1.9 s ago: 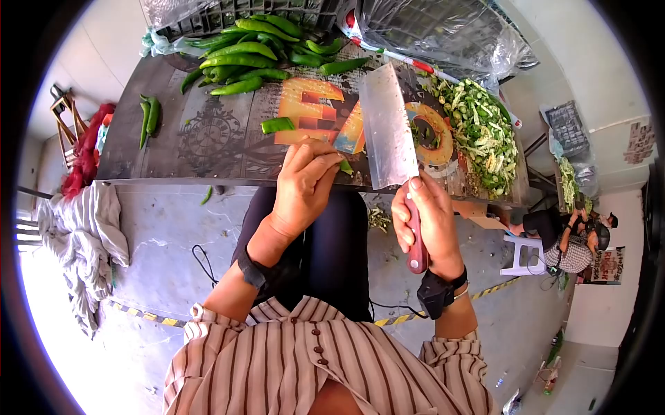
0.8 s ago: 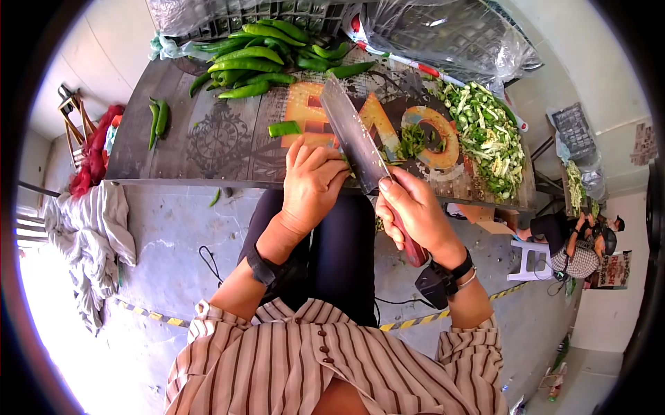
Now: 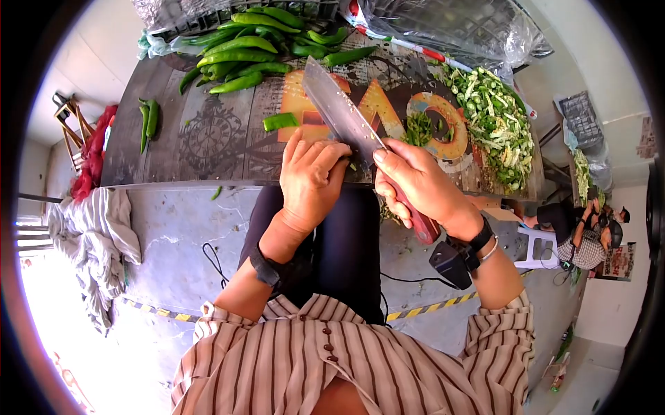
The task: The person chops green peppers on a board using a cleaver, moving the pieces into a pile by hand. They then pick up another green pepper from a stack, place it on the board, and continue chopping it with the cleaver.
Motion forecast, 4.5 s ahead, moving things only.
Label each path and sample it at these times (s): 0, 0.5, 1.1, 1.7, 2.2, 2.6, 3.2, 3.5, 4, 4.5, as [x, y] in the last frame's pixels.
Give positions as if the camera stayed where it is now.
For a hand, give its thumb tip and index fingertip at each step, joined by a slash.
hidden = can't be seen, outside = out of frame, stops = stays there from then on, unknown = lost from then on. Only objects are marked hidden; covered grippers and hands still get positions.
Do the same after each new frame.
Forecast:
cleaver with wooden handle: [355, 131] [350, 128] [397, 110] [381, 173] [481, 167] [422, 195] [411, 196] [417, 183] [368, 148] [362, 145]
cut green pepper section: [279, 121] [279, 121] [279, 121] [279, 121] [279, 121] [279, 121] [336, 156] [343, 159] stops
left hand: [341, 159]/[344, 149] [341, 158]/[338, 149] [337, 158]/[337, 149] [291, 171]/[284, 146] [262, 181]/[255, 153] [256, 151]/[253, 119] [322, 159]/[332, 145] [335, 165]/[338, 148] [333, 163]/[335, 154] [332, 164]/[334, 157]
right hand: [377, 151]/[375, 169] [375, 154]/[377, 171] [412, 132]/[405, 150] [402, 189]/[392, 207] [490, 188]/[475, 204] [452, 216]/[434, 248] [438, 218]/[424, 241] [437, 211]/[421, 228] [391, 184]/[372, 174] [386, 173]/[370, 175]

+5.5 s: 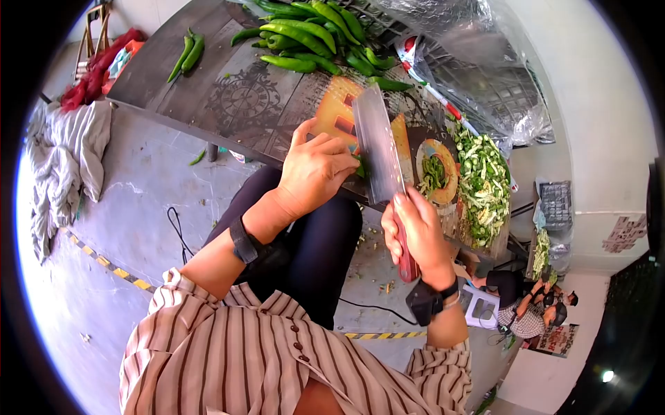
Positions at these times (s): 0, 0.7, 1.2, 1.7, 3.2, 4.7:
cleaver with wooden handle: [383, 166] [473, 164] [521, 198] [399, 173] [381, 148] [371, 142]
right hand: [397, 194]/[388, 205] [478, 217]/[453, 230] [498, 222]/[480, 221] [415, 219]/[421, 188] [384, 180]/[387, 182] [379, 173]/[385, 173]

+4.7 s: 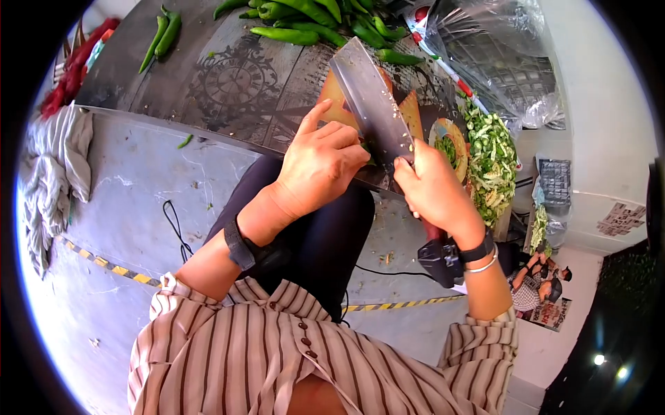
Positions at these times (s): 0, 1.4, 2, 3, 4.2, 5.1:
cleaver with wooden handle: [384, 127] [379, 133] [384, 142] [386, 145] [390, 136] [399, 136]
left hand: [354, 161]/[361, 160] [362, 161]/[373, 156] [388, 82]/[378, 81] [391, 85]/[375, 87] [364, 172]/[367, 170] [358, 170]/[368, 167]
right hand: [394, 163]/[400, 162] [396, 172]/[404, 168] [397, 172]/[406, 173] [396, 176]/[404, 177] [401, 167]/[405, 167] [409, 177]/[414, 178]

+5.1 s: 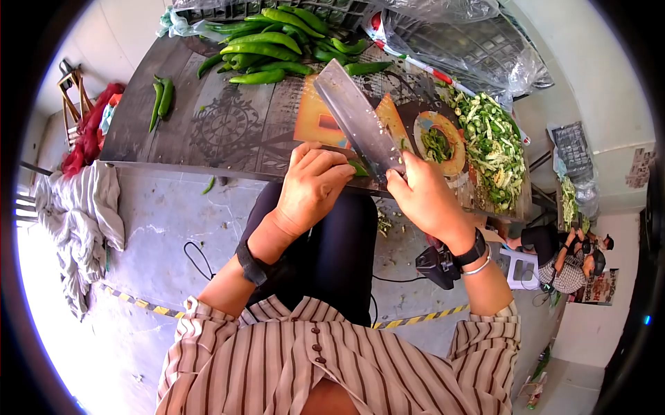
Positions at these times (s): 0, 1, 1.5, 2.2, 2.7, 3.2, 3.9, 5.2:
cleaver with wooden handle: [370, 137] [366, 130] [362, 133] [346, 135] [334, 116] [371, 139] [355, 143] [362, 116]
right hand: [388, 171]/[396, 172] [381, 169]/[388, 165] [380, 170]/[388, 165] [374, 162]/[385, 162] [360, 147]/[372, 149] [390, 173]/[398, 175] [378, 172]/[389, 171] [377, 146]/[386, 149]

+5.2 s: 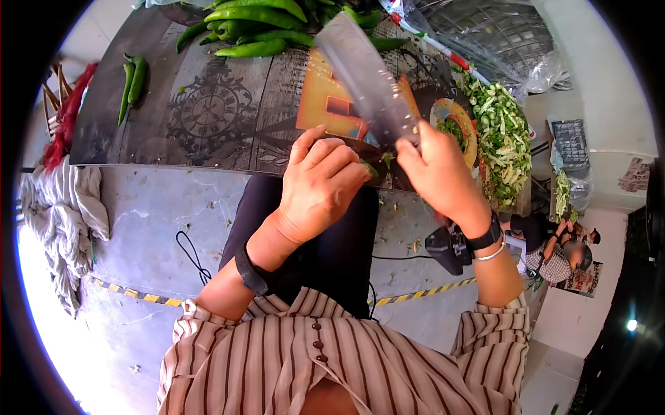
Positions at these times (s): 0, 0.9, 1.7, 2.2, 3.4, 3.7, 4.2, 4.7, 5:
cleaver with wooden handle: [382, 104] [376, 129] [370, 132] [393, 103] [358, 132] [354, 113] [450, 175] [421, 211] [383, 216]
left hand: [358, 176]/[363, 172] [361, 172]/[360, 167] [359, 175]/[362, 166] [353, 174]/[359, 168] [353, 177]/[362, 171] [354, 176]/[362, 169] [353, 162]/[360, 152] [303, 115]/[309, 98] [295, 113]/[299, 93]
right hand: [399, 142]/[407, 145] [403, 177]/[411, 174] [401, 169]/[414, 171] [410, 146]/[417, 149] [389, 173]/[403, 172] [379, 151]/[392, 151] [447, 204]/[441, 207] [421, 240]/[414, 239] [386, 249]/[380, 246]

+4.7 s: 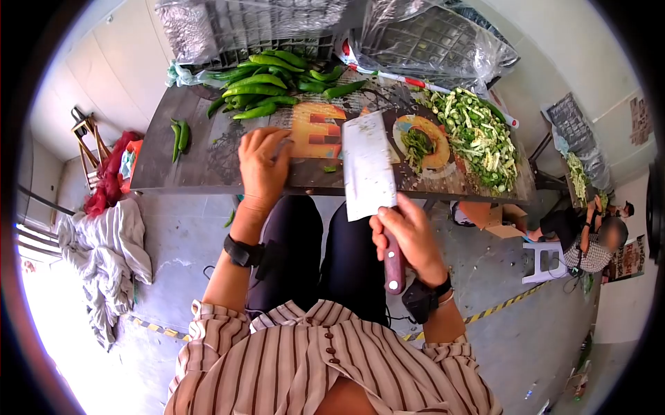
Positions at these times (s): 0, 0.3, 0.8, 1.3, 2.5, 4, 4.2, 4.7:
cleaver with wooden handle: [374, 187] [346, 196] [404, 179] [363, 198] [365, 198] [364, 198] [363, 197] [372, 177]
whole green pepper: hidden hidden hidden hidden [266, 61] [310, 146] [314, 149] [332, 160]
left hand: [286, 144]/[287, 133] [283, 145]/[283, 132] [285, 145]/[283, 137] [289, 149]/[287, 141] [256, 66]/[263, 54] [302, 152]/[309, 138] [307, 154]/[311, 140] [326, 168]/[326, 156]
right hand: [379, 209]/[378, 213] [353, 221]/[352, 224] [406, 196]/[403, 201] [376, 216]/[370, 218] [379, 222]/[371, 219] [378, 220]/[370, 216] [378, 219]/[370, 215] [386, 203]/[384, 179]

